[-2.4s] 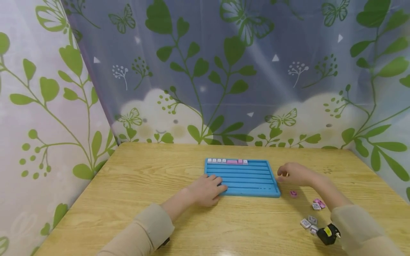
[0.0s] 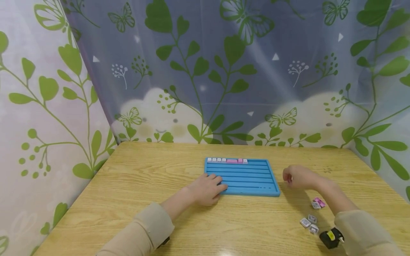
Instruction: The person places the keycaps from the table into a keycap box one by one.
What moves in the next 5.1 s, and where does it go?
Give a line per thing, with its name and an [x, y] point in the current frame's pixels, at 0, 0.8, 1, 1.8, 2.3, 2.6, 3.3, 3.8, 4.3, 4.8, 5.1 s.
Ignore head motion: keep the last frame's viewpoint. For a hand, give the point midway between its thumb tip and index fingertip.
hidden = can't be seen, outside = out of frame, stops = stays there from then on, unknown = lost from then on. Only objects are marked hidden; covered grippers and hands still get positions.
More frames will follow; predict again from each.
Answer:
small pink keycap: [290, 178] [284, 172] [283, 169] [277, 164] [272, 163] [270, 162] [260, 156] [256, 152] [258, 152] [255, 157] [254, 161]
right hand: [282, 181] [276, 170] [275, 169] [270, 162] [265, 161] [265, 161] [253, 155] [249, 151] [252, 152] [250, 156] [250, 158]

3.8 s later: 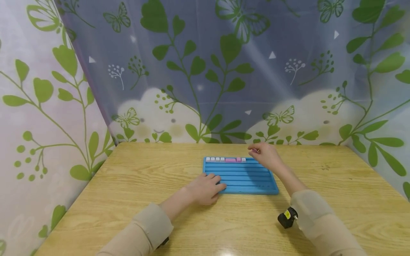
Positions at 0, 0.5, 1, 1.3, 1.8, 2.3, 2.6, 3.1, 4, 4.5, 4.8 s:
small pink keycap: [254, 151] [256, 151] [253, 156] [252, 160] [251, 160] stops
right hand: [247, 150] [250, 150] [248, 155] [248, 157] [248, 158] [247, 158] [247, 158] [246, 158] [245, 158] [247, 156] [257, 157]

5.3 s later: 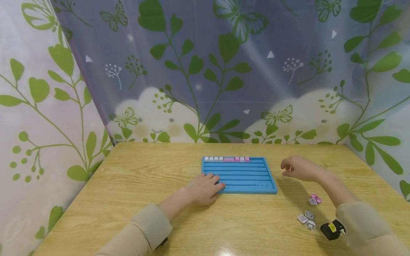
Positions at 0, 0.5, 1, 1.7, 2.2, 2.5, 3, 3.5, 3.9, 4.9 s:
white keycap: [312, 201] [312, 201] [310, 194] [307, 184] [303, 179] [297, 174] [280, 164] [273, 162] [269, 161] [263, 158]
right hand: [277, 170] [299, 190] [303, 193] [299, 182] [295, 178] [289, 173] [273, 161] [266, 160] [264, 160] [257, 157]

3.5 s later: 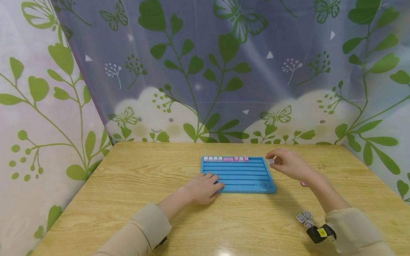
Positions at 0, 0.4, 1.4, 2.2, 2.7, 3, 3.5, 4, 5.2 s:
white keycap: [272, 161] [268, 161] [262, 158] [258, 157] [254, 157] stops
right hand: [265, 160] [263, 160] [256, 157] [253, 155] [250, 156] stops

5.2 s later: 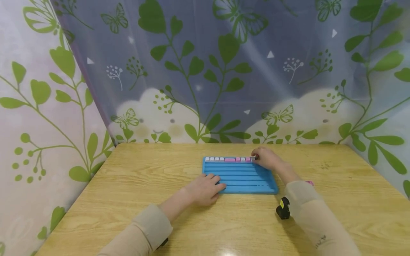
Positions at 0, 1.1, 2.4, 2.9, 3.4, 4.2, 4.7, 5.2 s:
white keycap: hidden [304, 219] [297, 214] [295, 210] stops
white keycap: hidden [312, 225] [312, 220] [300, 199] [300, 191] [286, 175] [279, 171] [275, 171]
right hand: [251, 157] [278, 181] [296, 212] [293, 199] [292, 192] [277, 175] [272, 168] [269, 168]

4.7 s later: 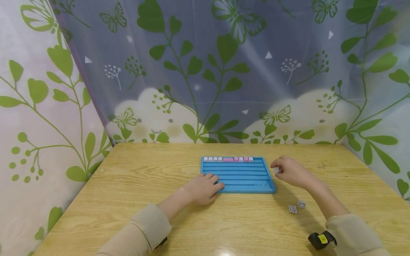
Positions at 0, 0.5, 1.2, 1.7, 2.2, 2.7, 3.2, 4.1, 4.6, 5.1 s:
white keycap: [277, 170] [273, 170] [271, 166] [272, 159] [265, 156] [260, 156] [258, 159] stops
right hand: [270, 168] [267, 168] [266, 165] [266, 159] [260, 155] [255, 155] [253, 158] stops

